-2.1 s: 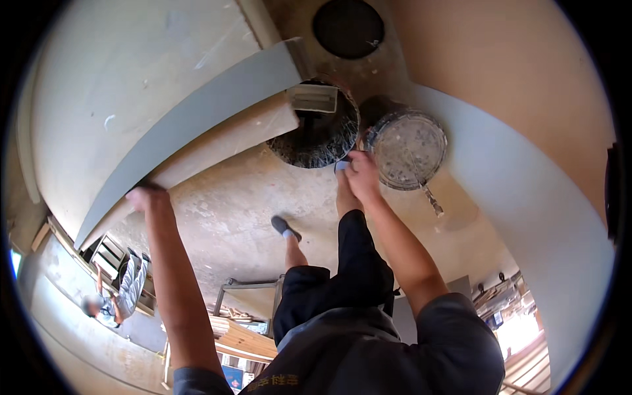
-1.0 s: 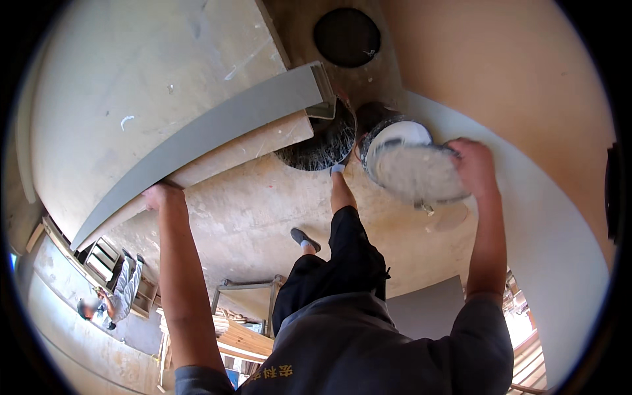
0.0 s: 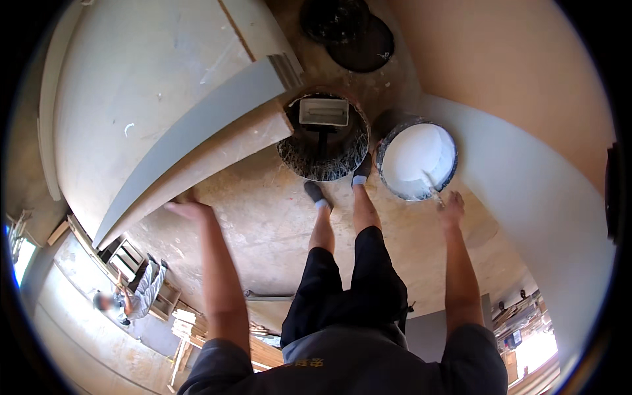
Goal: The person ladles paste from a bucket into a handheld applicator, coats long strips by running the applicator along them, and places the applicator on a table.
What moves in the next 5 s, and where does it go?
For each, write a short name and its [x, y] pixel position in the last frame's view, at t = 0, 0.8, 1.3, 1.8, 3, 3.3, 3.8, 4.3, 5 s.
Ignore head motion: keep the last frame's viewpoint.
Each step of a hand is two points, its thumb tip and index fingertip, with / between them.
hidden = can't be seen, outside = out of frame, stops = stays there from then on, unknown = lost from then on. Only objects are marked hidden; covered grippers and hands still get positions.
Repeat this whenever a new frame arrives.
long-handled paste-coated ladle: [432, 187] [431, 189] [433, 187] [432, 193] [457, 257] [456, 254] [448, 218] [411, 180] [442, 240]
teal box-shaped glue applicator with black handle: [323, 114] [318, 114] [330, 138] [296, 218] [273, 374] [267, 378] [276, 388] [276, 394] [279, 348]
left hand: [171, 197]/[174, 188] [318, 131]/[318, 139] [327, 158]/[318, 163] [295, 214]/[292, 220] [292, 320]/[293, 323] [288, 323]/[290, 326] [291, 331]/[294, 333] [299, 343]/[304, 344] [303, 314]/[310, 314]
right hand: [437, 202]/[450, 189] [441, 216]/[445, 219] [442, 212]/[445, 216] [435, 212]/[436, 216] [466, 257]/[470, 243] [468, 253]/[471, 238] [454, 218]/[452, 200] [408, 175]/[404, 163] [455, 231]/[453, 225]

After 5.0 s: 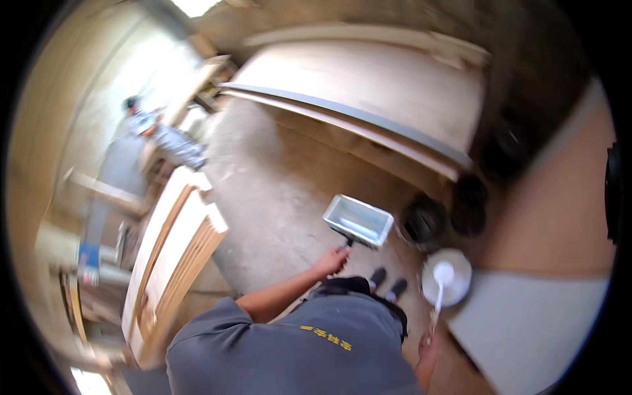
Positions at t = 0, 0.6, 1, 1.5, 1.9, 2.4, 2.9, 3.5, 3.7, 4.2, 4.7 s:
long-handled paste-coated ladle: [437, 305] [448, 340] [452, 346] [453, 347] [455, 346] [464, 345] [469, 342] [480, 344] [483, 345] [484, 345] [482, 340]
teal box-shaped glue applicator with black handle: [357, 221] [429, 220] [452, 225] [451, 240] [457, 260] [475, 267] [487, 265] [486, 248] [485, 243] [485, 234] [489, 224]
left hand: [350, 248]/[345, 258] [408, 244]/[405, 236] [429, 240]/[430, 235] [434, 246]/[432, 245] [439, 268]/[439, 262] [454, 285]/[451, 284] [464, 286]/[460, 285] [464, 272]/[459, 270] [465, 267]/[459, 266] [462, 255]/[457, 255] [468, 248]/[462, 247]
right hand: [431, 334]/[431, 331] [411, 389]/[425, 378] outside/[426, 388] outside/[423, 391] outside/[425, 391] outside/[420, 392] outside outside outside outside outside

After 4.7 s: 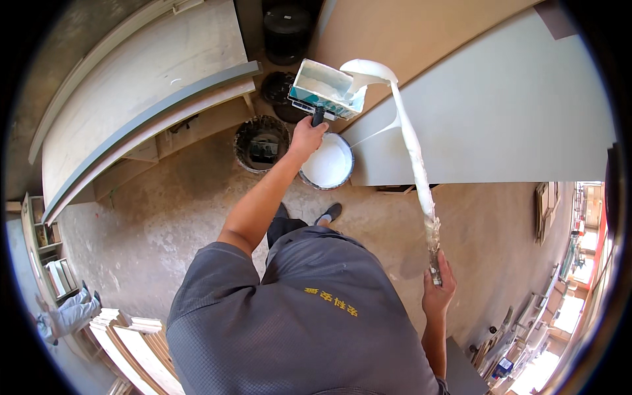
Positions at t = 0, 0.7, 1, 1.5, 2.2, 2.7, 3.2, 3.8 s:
long-handled paste-coated ladle: [420, 175] [396, 162] [380, 161] [385, 160] [390, 176] [344, 168] [331, 180] [371, 193]
teal box-shaped glue applicator with black handle: [327, 91] [327, 87] [325, 81] [304, 79] [272, 80] [247, 155] [259, 173] [272, 154]
left hand: [326, 124]/[320, 128] [335, 120]/[329, 126] [327, 107]/[328, 119] [309, 103]/[312, 113] [275, 112]/[278, 123] [261, 192]/[261, 196] [273, 209]/[274, 213] [275, 190]/[272, 196]
right hand: [428, 274]/[440, 251] [413, 255]/[421, 233] [404, 252]/[410, 229] [410, 255]/[417, 231] [404, 237]/[402, 218] [351, 192]/[348, 181] [335, 198]/[331, 191] [390, 227]/[386, 214]

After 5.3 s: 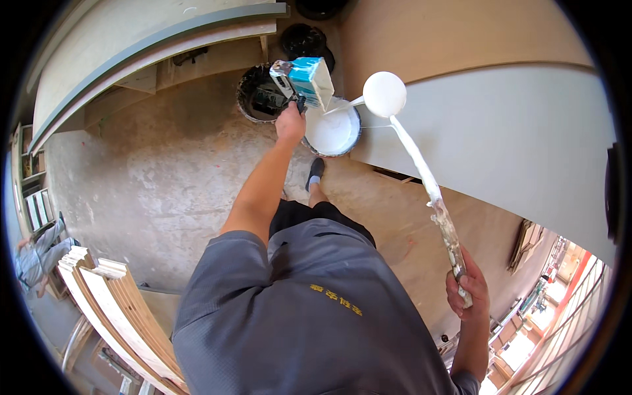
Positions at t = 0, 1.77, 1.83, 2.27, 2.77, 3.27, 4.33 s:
long-handled paste-coated ladle: [431, 185] [432, 162] [433, 163] [456, 161] [462, 167] [426, 169] [411, 161]
teal box-shaped glue applicator with black handle: [304, 82] [343, 67] [341, 65] [331, 65] [337, 63] [352, 68] [343, 69]
left hand: [303, 113]/[294, 109] [346, 106]/[339, 111] [342, 105]/[335, 109] [336, 102]/[328, 108] [342, 101]/[335, 106] [354, 106]/[346, 111] [348, 107]/[340, 112]
right hand: [464, 275]/[455, 243] [422, 272]/[437, 250] [424, 273]/[439, 252] [436, 277]/[453, 259] [438, 282]/[456, 266] [420, 274]/[433, 256] [411, 260]/[421, 242]

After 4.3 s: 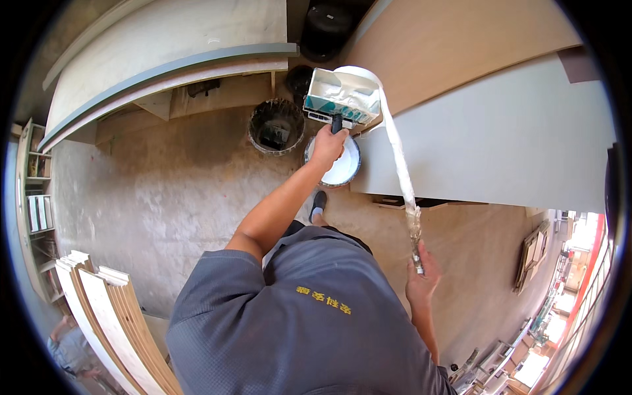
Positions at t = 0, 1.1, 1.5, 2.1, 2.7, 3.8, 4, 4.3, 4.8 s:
long-handled paste-coated ladle: [403, 171] [384, 173] [347, 170] [349, 177] stops
teal box-shaped glue applicator with black handle: [343, 98] [264, 91] [214, 147] [184, 112] [183, 48] [190, 56] [186, 58] [155, 65] [108, 88]
left hand: [347, 130]/[341, 135] [272, 121]/[269, 128] [233, 186]/[232, 194] [218, 137]/[214, 127] [172, 132]/[181, 129] [131, 169]/[137, 169] [133, 175]/[138, 175] stops
right hand: [412, 261]/[420, 242] [407, 222]/[400, 209] [358, 178]/[355, 181] [236, 156]/[230, 149] [198, 67]/[202, 64] [191, 61]/[197, 60] [186, 62]/[194, 60] [155, 68]/[163, 64] [115, 85]/[121, 82]

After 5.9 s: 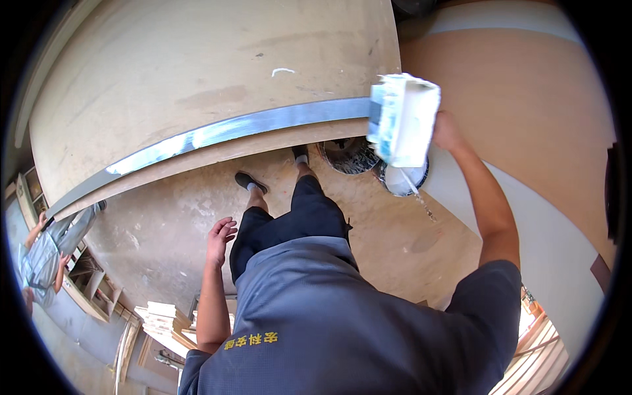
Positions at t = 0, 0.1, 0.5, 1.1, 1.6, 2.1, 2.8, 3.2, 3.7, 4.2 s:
teal box-shaped glue applicator with black handle: [404, 120] [422, 122] [454, 117] [444, 126] [335, 128] [145, 142] [74, 191] [64, 202] [49, 209] [56, 195]
right hand: [424, 127]/[427, 123] [439, 129]/[441, 125] [470, 133]/[471, 129] [464, 132]/[467, 127] [359, 136]/[365, 123] [162, 149]/[168, 142] [79, 189]/[81, 183] [67, 202]/[68, 196] [53, 209]/[55, 202] [54, 201]/[56, 196]

